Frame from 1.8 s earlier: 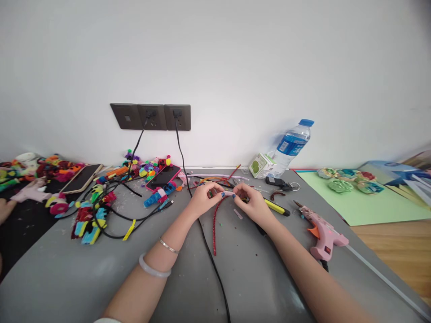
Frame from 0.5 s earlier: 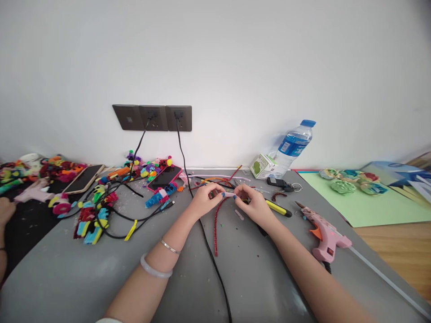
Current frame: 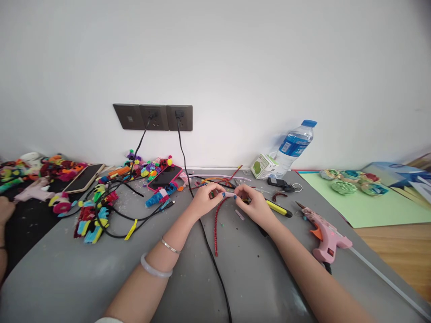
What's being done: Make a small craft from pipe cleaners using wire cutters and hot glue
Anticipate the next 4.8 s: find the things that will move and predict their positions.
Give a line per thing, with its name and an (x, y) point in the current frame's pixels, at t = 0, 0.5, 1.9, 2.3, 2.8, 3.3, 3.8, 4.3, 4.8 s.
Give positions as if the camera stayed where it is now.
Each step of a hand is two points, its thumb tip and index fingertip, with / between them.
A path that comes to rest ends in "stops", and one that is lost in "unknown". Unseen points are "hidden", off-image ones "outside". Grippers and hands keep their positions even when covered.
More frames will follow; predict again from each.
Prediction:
short pale pink pipe cleaner piece: (230, 195) (230, 195) (230, 195) (229, 195) (229, 194) (229, 193) (226, 187) stops
left hand: (223, 194)/(226, 195) (223, 194)/(226, 195) (223, 195)/(227, 195) (225, 197)/(227, 196) (225, 196)/(226, 196) (225, 194)/(227, 193) (221, 190)/(223, 188) stops
right hand: (238, 198)/(235, 197) (238, 198)/(235, 197) (238, 198)/(235, 197) (238, 197)/(235, 197) (237, 196)/(234, 195) (238, 194)/(235, 193) (316, 186)/(313, 183) (313, 242)/(325, 263) (318, 245)/(320, 258)

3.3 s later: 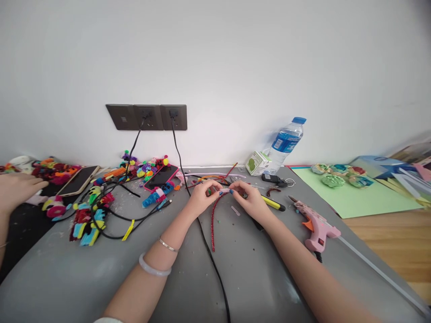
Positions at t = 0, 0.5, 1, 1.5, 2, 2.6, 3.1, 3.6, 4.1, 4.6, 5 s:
pink hot glue gun: (320, 226) (320, 226) (319, 226) (315, 227) (340, 226) (306, 174) (255, 186) (250, 188) stops
short pale pink pipe cleaner piece: (225, 190) (222, 184) (222, 184) (221, 185) (220, 184) stops
left hand: (221, 192)/(223, 191) (217, 187)/(219, 186) (215, 188)/(217, 185) (215, 187)/(218, 185) (214, 187)/(216, 184) stops
right hand: (233, 191)/(230, 190) (305, 180)/(303, 177) (305, 233)/(316, 253) (310, 236)/(312, 248) (330, 243)/(328, 247) (301, 189)/(298, 198) (255, 195)/(248, 203) (250, 197)/(246, 207) stops

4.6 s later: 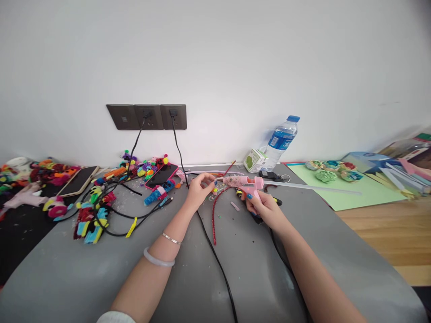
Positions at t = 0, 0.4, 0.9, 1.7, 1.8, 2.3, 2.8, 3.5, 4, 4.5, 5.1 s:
pink hot glue gun: (247, 183) (248, 183) (249, 182) (252, 182) (253, 182) (301, 173) (305, 190) (311, 215) (315, 217) stops
short pale pink pipe cleaner piece: (218, 179) (219, 179) (218, 178) (216, 177) (216, 177) (216, 177) (216, 177) (217, 178) (218, 177) (217, 178) (223, 187)
short pale pink pipe cleaner piece: (234, 205) (234, 205) (234, 205) (234, 205) (234, 205) (234, 205) (234, 205) (234, 205) (232, 201) (231, 193) (232, 181)
right hand: (248, 192)/(244, 202) (248, 192)/(245, 202) (248, 192)/(248, 202) (249, 191)/(249, 201) (250, 190)/(249, 200) (289, 182)/(291, 191) unknown

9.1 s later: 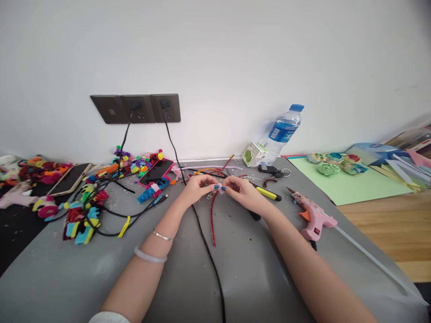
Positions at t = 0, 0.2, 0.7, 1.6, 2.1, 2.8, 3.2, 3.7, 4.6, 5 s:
left hand: (220, 186)/(218, 186) (220, 186)/(218, 186) (220, 186)/(218, 186) (216, 180)/(214, 179) (218, 185)/(215, 183) (219, 187)/(217, 184) stops
right hand: (223, 188)/(222, 191) (223, 188)/(222, 191) (223, 188)/(222, 191) (230, 173)/(229, 177) (225, 181)/(218, 179) (222, 183)/(219, 179) (222, 184)/(218, 180) stops

